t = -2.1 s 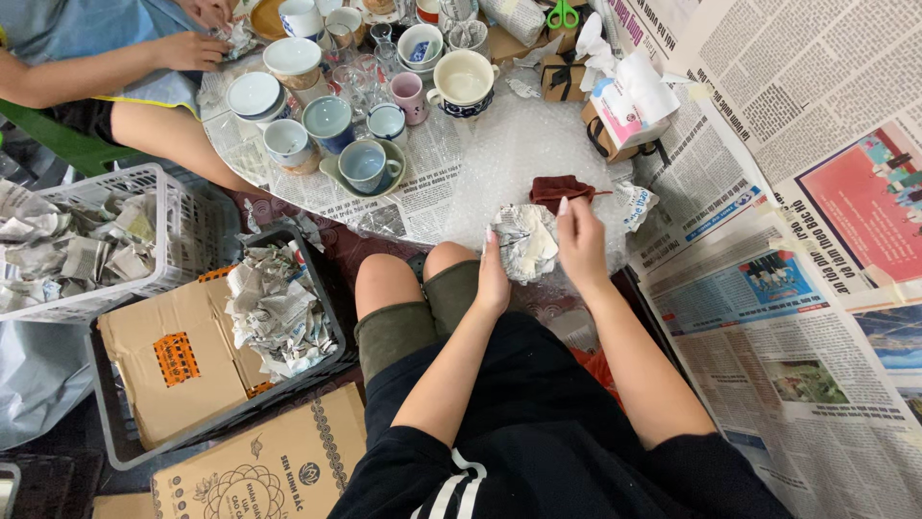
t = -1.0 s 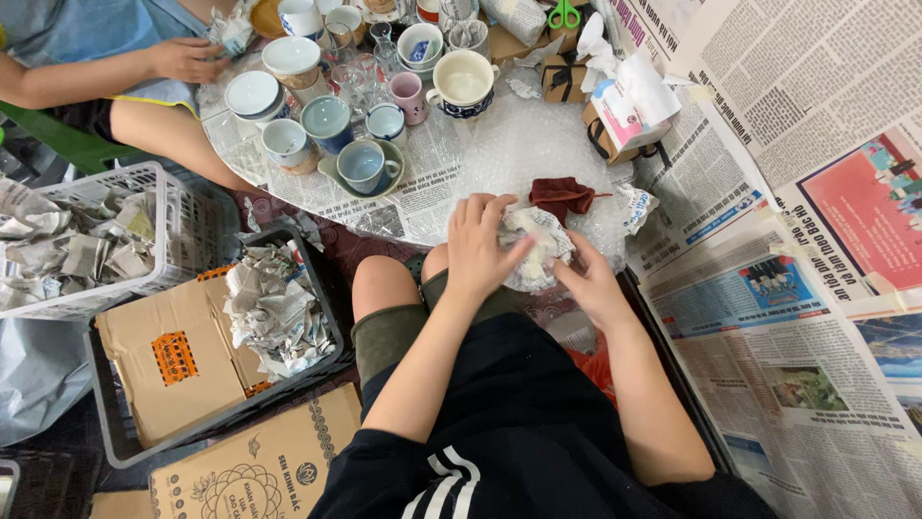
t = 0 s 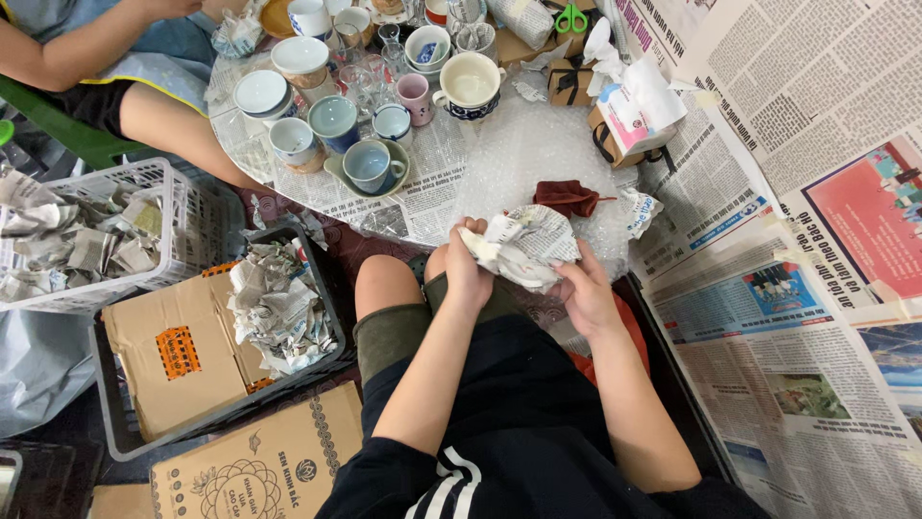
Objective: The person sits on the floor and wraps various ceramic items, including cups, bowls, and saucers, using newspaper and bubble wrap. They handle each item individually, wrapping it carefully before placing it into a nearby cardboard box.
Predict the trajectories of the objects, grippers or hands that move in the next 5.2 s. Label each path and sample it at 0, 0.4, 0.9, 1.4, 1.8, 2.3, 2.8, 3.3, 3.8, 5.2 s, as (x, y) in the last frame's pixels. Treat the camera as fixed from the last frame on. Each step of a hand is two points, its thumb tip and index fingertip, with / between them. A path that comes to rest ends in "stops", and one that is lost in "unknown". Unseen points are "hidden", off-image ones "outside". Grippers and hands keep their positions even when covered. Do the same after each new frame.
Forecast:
small white saucer with red and blue figure: hidden (540, 259) (542, 260) (535, 249) (536, 245) (528, 240) (523, 238) hidden hidden (510, 157)
crumpled newspaper sheet: (524, 247) (529, 239) (544, 240) (537, 237) (573, 223) (552, 209) (537, 203) (496, 189) (503, 184) (463, 244)
left hand: (463, 220)/(474, 232) (454, 220)/(449, 211) (488, 230)/(493, 227) (503, 230)/(507, 224) (504, 233)/(510, 221) (494, 230)/(505, 227) (480, 238)/(490, 232) (432, 233)/(443, 220) (447, 228)/(445, 220) (470, 280)/(457, 257)
right hand: (559, 263)/(560, 233) (565, 254)/(576, 230) (576, 253)/(581, 226) (537, 263)/(565, 210) (564, 229)/(564, 223) (561, 215)/(579, 202) (551, 241)/(550, 233) (535, 172)/(546, 156) (497, 227)/(493, 208) (487, 302)/(487, 275)

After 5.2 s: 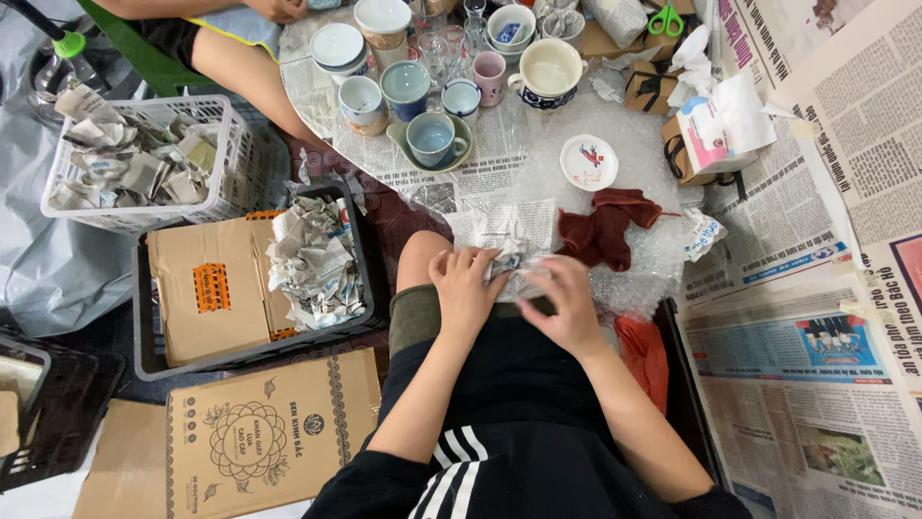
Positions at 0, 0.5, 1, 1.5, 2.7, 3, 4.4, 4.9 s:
small white saucer with red and blue figure: (589, 161) (589, 161) (589, 161) (589, 161) (589, 161) (589, 161) (559, 209) (527, 214)
crumpled newspaper sheet: (503, 238) (496, 257) (504, 256) (463, 263) (327, 263) (331, 270) (298, 301) (298, 301)
dark red cloth: (605, 228) (605, 228) (605, 228) (605, 228) (605, 228) (605, 228) (605, 228) (605, 248)
left hand: (503, 275)/(494, 250) (482, 264)/(457, 231) (508, 285)/(479, 278) (459, 257)/(458, 247) (368, 289)/(354, 275) (373, 301)/(339, 283) (535, 213)/(551, 210) (501, 223)/(511, 211)
right hand: (517, 300)/(523, 274) (527, 283)/(525, 267) (530, 267)/(534, 265) (490, 287)/(493, 255) (516, 220)/(503, 215) (594, 199)/(583, 192) (578, 218)/(573, 218) (594, 222)/(599, 226)

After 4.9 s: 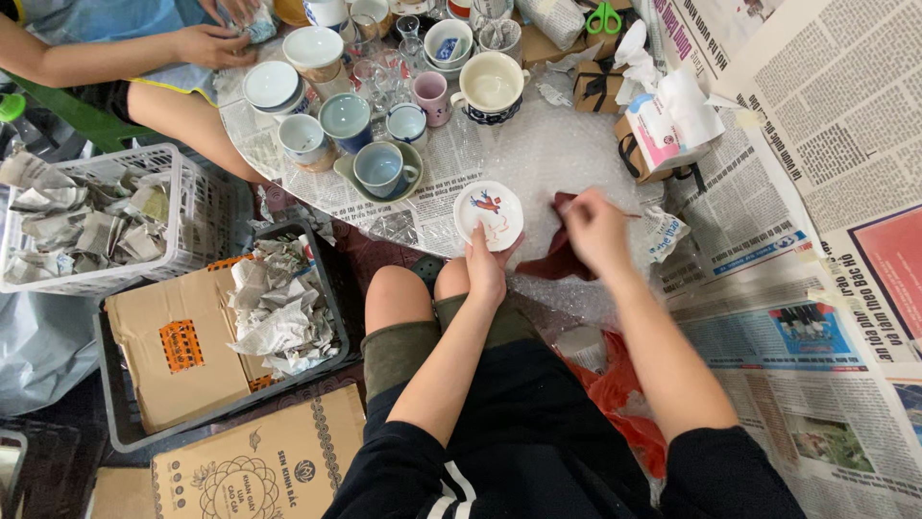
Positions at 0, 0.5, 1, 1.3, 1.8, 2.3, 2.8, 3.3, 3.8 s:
small white saucer with red and blue figure: (488, 215) (507, 222) (509, 215) (512, 218) (518, 222) (524, 227) (560, 224) (592, 221) (602, 233)
dark red cloth: (562, 242) (619, 180) (554, 226) (555, 218) (552, 220) (561, 226) (588, 205) (547, 270) (563, 236)
left hand: (476, 222)/(484, 209) (471, 224)/(494, 205) (480, 222)/(514, 209) (495, 223)/(519, 213) (496, 220)/(507, 205) (485, 230)/(504, 211) (493, 217)/(501, 196) (552, 241)/(567, 244) (530, 211)/(554, 210)
right hand: (567, 209)/(573, 212) (674, 152)/(688, 136) (526, 272)/(519, 253) (524, 263)/(517, 237) (523, 264)/(517, 240) (552, 247)/(553, 244) (569, 208)/(564, 196) (585, 202)/(572, 186) (590, 203)/(580, 185)

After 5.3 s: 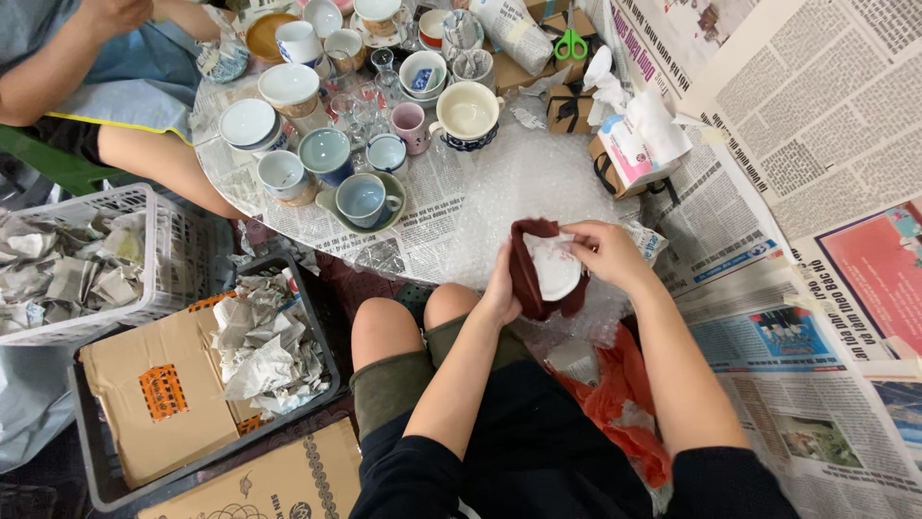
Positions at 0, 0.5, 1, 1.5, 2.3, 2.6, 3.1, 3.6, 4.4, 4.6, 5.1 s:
small white saucer with red and blue figure: (552, 265) (516, 229) (582, 184) (540, 187) (522, 102) (415, 70) (405, 75) (413, 76) stops
dark red cloth: (533, 271) (510, 262) (537, 247) (532, 259) (529, 266) stops
newspaper sheet with blue lettering: hidden hidden (472, 73) (472, 73) (472, 73) (477, 83) (484, 99) (491, 113) (546, 103) (544, 162) (561, 252)
left hand: (507, 238)/(541, 237) (480, 235)/(486, 221) (523, 236)/(520, 212) (525, 251)/(517, 228) (463, 215)/(464, 203) (447, 127)/(448, 136) (451, 149)/(434, 142) (494, 163)/(481, 140) (509, 188)/(479, 152) (540, 215)/(496, 161) (519, 248)/(523, 221)
right hand: (569, 248)/(564, 228) (539, 225)/(541, 217) (610, 197)/(614, 189) (572, 189)/(577, 181) (566, 132)/(577, 128) (495, 109)/(499, 98) (463, 103)/(469, 97) (492, 92)/(503, 84) (585, 115)/(566, 113) (595, 171)/(581, 160) (534, 270)/(568, 229)

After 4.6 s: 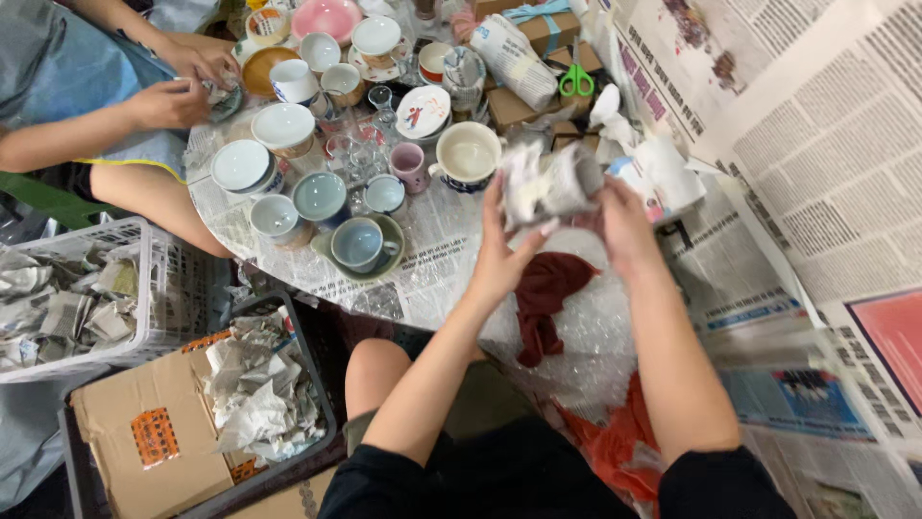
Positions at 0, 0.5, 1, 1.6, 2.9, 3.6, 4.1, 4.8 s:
newspaper sheet with blue lettering: (549, 182) (566, 276) (535, 270) (556, 305) (523, 323) (530, 334) stops
left hand: (545, 232)/(500, 176) (524, 267)/(528, 239) (450, 266)/(467, 248) (481, 282)/(492, 261) (509, 274)/(502, 272) (509, 293)/(499, 296) (506, 311)/(489, 246) (505, 308)/(505, 256)
right hand: (601, 185)/(586, 173) (539, 288)/(574, 245) (603, 277)/(582, 246) (623, 257)/(556, 234) (545, 270)/(541, 250) (571, 269)/(522, 264) (546, 276)/(516, 274) (542, 272)/(516, 278)

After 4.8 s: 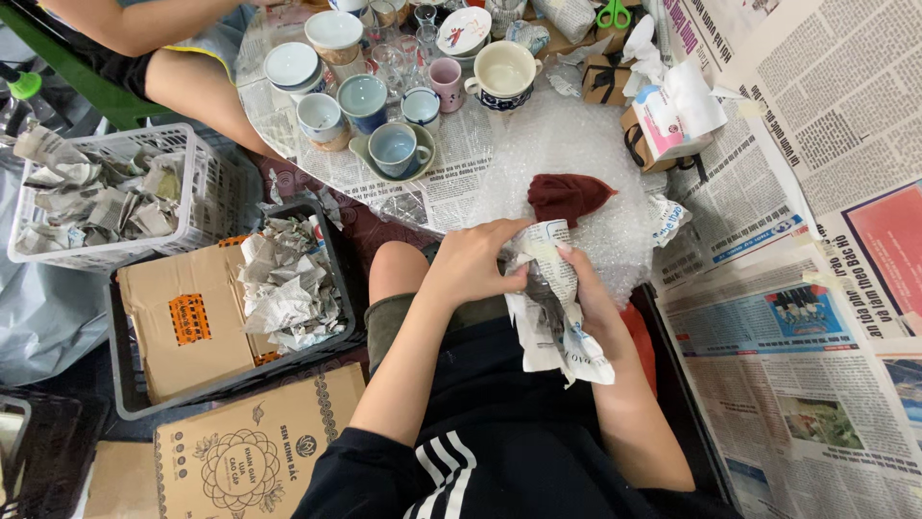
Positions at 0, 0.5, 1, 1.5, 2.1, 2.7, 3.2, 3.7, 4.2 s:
newspaper sheet with blue lettering: (555, 298) (559, 304) (553, 292) (559, 288) (545, 280) (539, 278) (543, 271) (538, 291) (613, 239)
clear drinking glass: (543, 288) (538, 278) (539, 265) (543, 266) (533, 261) (530, 261) (529, 253) (519, 266) (464, 165)
left hand: (524, 273)/(530, 222) (522, 245)/(527, 237) (515, 238)/(512, 235) (515, 236)/(519, 237) (468, 215)/(475, 223) (488, 209)/(489, 210) (516, 250)/(503, 229) (512, 250)/(508, 246) (474, 197)/(469, 192)
right hand: (563, 245)/(536, 249) (559, 247)/(530, 246) (564, 246)/(531, 236) (563, 248)/(524, 239) (567, 259)/(533, 250) (559, 257)/(530, 248) (552, 242)/(523, 238) (541, 233)/(520, 231) (637, 225)/(614, 206)

